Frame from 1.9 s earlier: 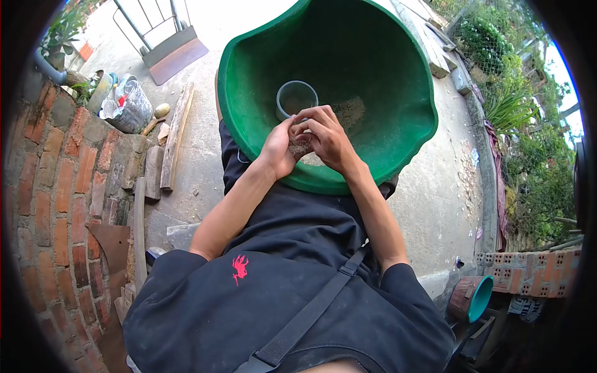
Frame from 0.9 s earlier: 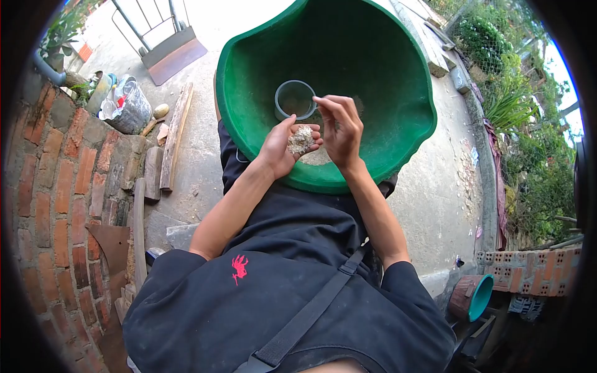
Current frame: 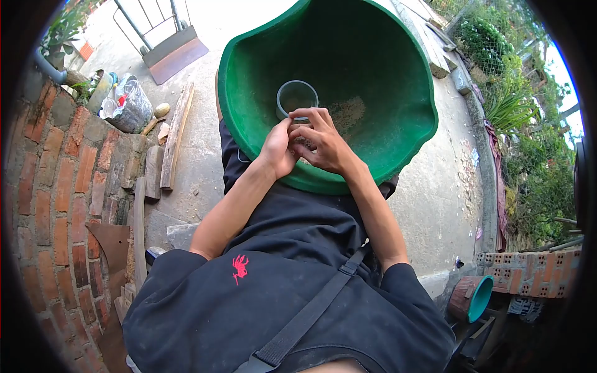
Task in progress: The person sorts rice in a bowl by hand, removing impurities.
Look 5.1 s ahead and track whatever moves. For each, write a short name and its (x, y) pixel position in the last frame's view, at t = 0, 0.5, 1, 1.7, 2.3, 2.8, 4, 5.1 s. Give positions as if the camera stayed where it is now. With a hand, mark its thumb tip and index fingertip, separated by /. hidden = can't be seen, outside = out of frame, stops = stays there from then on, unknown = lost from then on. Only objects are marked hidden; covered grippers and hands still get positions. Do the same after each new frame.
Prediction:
left hand: (289, 117)/(307, 116) (290, 119)/(305, 118) (293, 118)/(307, 118) (295, 118)/(311, 123) (293, 118)/(311, 116) (294, 118)/(309, 117) (296, 116)/(317, 126) (292, 117)/(312, 122)
right hand: (299, 147)/(295, 138) (297, 146)/(295, 139) (299, 136)/(297, 130) (305, 126)/(301, 121) (304, 148)/(301, 139) (302, 146)/(300, 140) (317, 116)/(316, 117) (309, 140)/(306, 133)

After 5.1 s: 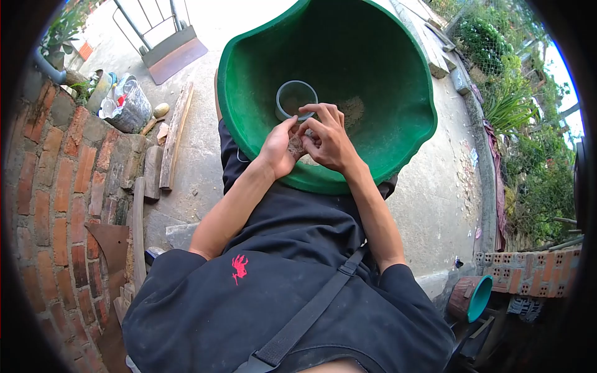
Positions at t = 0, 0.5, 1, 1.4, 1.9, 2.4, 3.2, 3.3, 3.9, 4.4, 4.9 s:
right hand: (308, 139)/(306, 133) (322, 111)/(317, 101) (307, 130)/(304, 123) (306, 130)/(308, 125) (308, 127)/(307, 122) (305, 155)/(296, 148) (318, 111)/(320, 98) (316, 116)/(318, 103) (295, 146)/(298, 137) (317, 118)/(315, 114) (317, 136)/(309, 127)

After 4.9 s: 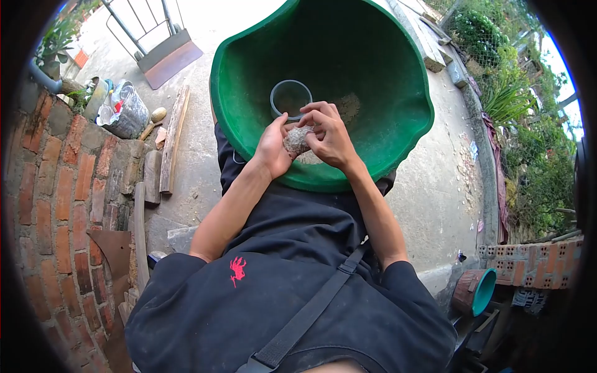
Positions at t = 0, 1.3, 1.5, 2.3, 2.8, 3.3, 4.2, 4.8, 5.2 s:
right hand: (312, 135)/(304, 126) (313, 124)/(307, 114) (307, 135)/(306, 125) (305, 136)/(306, 129) (309, 124)/(314, 119) (321, 111)/(315, 106) (304, 137)/(303, 129) stops

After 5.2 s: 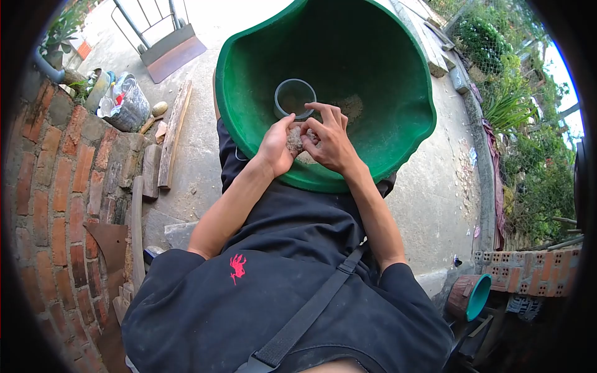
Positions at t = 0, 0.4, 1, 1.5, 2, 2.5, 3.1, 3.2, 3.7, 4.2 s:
right hand: (306, 138)/(307, 132) (323, 111)/(328, 108) (315, 130)/(312, 123) (314, 132)/(317, 128) (321, 116)/(324, 115) (323, 119)/(320, 113) (294, 149)/(294, 137) (294, 149)/(293, 137) stops

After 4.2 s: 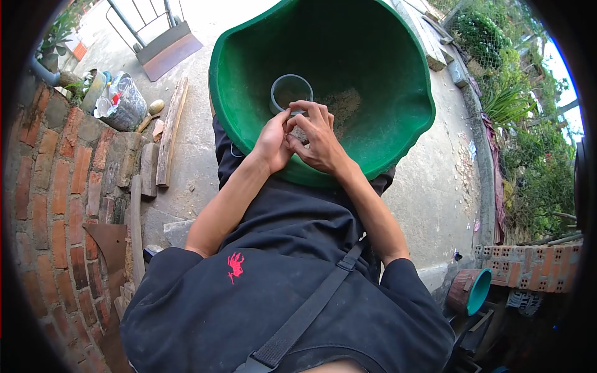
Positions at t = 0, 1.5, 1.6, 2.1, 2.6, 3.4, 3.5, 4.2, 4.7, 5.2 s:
left hand: (286, 111)/(302, 112) (293, 110)/(312, 118) (294, 111)/(313, 118) (293, 112)/(309, 115) (291, 111)/(309, 114) (292, 113)/(307, 115) (292, 113)/(307, 116) (292, 113)/(308, 117) (294, 113)/(309, 118) (296, 112)/(314, 121)
right hand: (292, 139)/(293, 131) (325, 105)/(324, 92) (322, 101)/(322, 87) (310, 149)/(302, 137) (306, 150)/(303, 139) (305, 145)/(304, 138) (305, 144)/(303, 137) (315, 132)/(310, 127) (317, 126)/(315, 122) (320, 83)/(322, 81)

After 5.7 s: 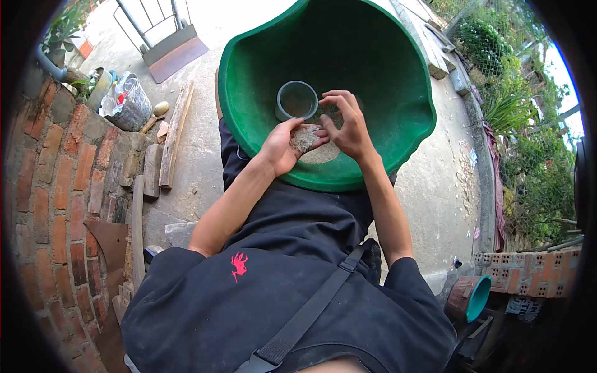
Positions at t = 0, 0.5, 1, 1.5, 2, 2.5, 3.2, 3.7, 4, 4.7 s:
right hand: (326, 115)/(325, 109) (315, 154)/(311, 149) (312, 148)/(310, 142) (311, 150)/(308, 145) (314, 111)/(310, 101) (313, 130)/(313, 125) (306, 148)/(302, 142) (315, 120)/(319, 114) (319, 117)/(313, 107) (315, 145)/(312, 138)

